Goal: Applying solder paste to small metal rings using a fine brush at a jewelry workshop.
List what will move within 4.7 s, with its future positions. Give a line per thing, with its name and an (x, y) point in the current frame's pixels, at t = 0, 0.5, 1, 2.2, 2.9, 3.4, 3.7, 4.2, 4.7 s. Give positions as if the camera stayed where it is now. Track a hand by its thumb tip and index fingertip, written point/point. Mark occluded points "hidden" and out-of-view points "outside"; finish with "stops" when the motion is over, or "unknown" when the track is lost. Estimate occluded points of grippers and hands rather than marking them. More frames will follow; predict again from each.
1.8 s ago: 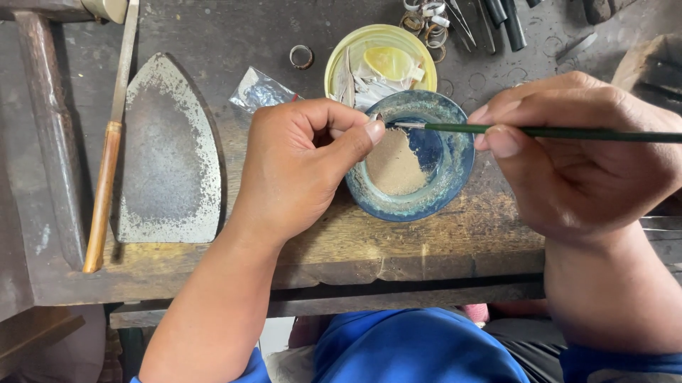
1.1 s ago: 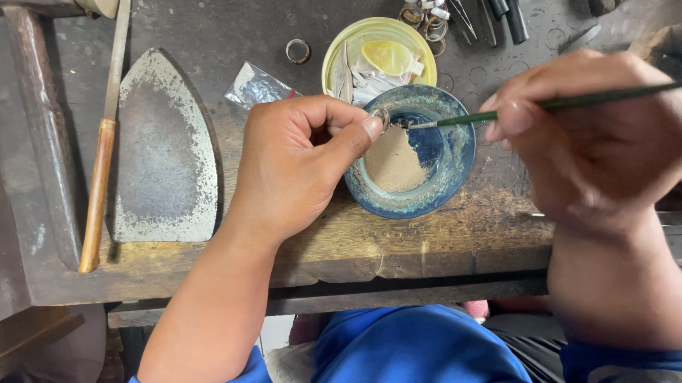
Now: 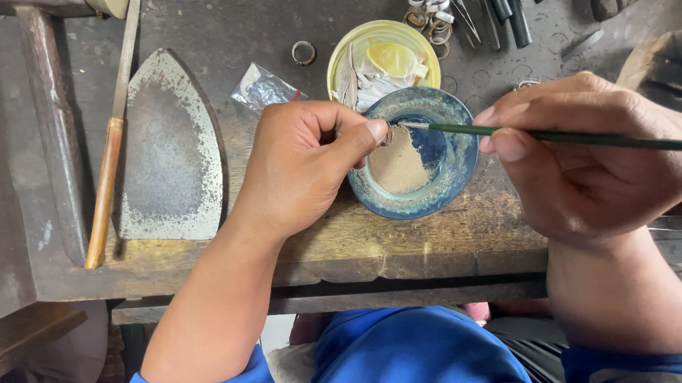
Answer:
fine green-handled brush: (554, 136) (551, 134) (548, 136) (527, 119) (525, 122) (512, 130) (578, 91) (545, 98) (576, 206)
small silver ring: (385, 133) (384, 133) (385, 132) (424, 142) (432, 136) (417, 142) (382, 117) (382, 118) (372, 164)
left hand: (381, 127)/(364, 163) (379, 126)/(365, 164) (381, 127)/(364, 163) (405, 149)/(422, 147) (402, 145)/(416, 130) (405, 152)/(410, 153) (371, 123)/(378, 135) (374, 123)/(378, 138) (365, 160)/(361, 184)
right hand: (499, 127)/(517, 113) (495, 125)/(511, 112) (497, 126)/(514, 112) (452, 123)/(446, 91) (442, 134)/(446, 102) (442, 136)/(442, 102) (548, 99)/(508, 87) (480, 134)/(488, 143) (496, 204)/(493, 199)

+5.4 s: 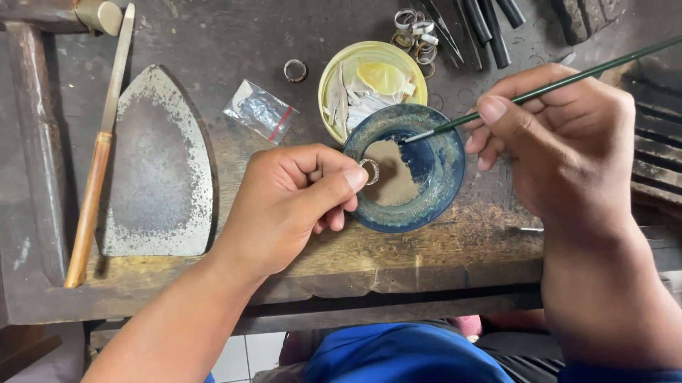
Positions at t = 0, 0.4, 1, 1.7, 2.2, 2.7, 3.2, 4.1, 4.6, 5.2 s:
fine green-handled brush: (543, 89) (530, 90) (526, 93) (536, 153) (520, 171) (521, 172) (530, 95) (532, 152) (520, 170) (521, 174)
left hand: (359, 174)/(360, 193) (361, 178)/(363, 194) (362, 178)/(364, 194) (361, 173)/(359, 190) (361, 171)/(359, 191) (360, 170)/(358, 190) (362, 176)/(366, 189) (362, 173)/(368, 181) (365, 177)/(369, 172) (365, 175)/(370, 180)
right hand: (481, 104)/(484, 107) (469, 102)/(473, 105) (467, 102)/(472, 106) (493, 153)/(496, 143) (457, 160)/(465, 158) (461, 164)/(467, 158) (470, 103)/(473, 114) (492, 149)/(498, 138) (470, 163)/(474, 154) (480, 167)/(478, 162)

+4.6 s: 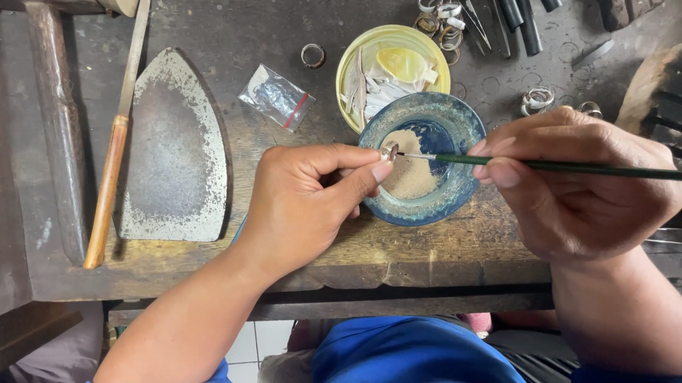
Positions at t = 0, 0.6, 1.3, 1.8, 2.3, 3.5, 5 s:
fine green-handled brush: (552, 166) (553, 170) (544, 166) (538, 169) (540, 169) outside outside
small silver ring: (390, 152) (389, 154) (387, 162) (387, 163) (388, 162) (390, 171) outside
left hand: (384, 169)/(388, 164) (384, 167)/(388, 172) (377, 159)/(380, 175) (378, 158)/(383, 174) (377, 157)/(382, 173) (379, 168)/(399, 153) (353, 211)/(356, 161)
right hand: (497, 157)/(502, 148) (508, 162)/(505, 156) (496, 162)/(507, 149) (484, 162)/(506, 151) (489, 158)/(508, 149) (605, 357)/(629, 233) outside

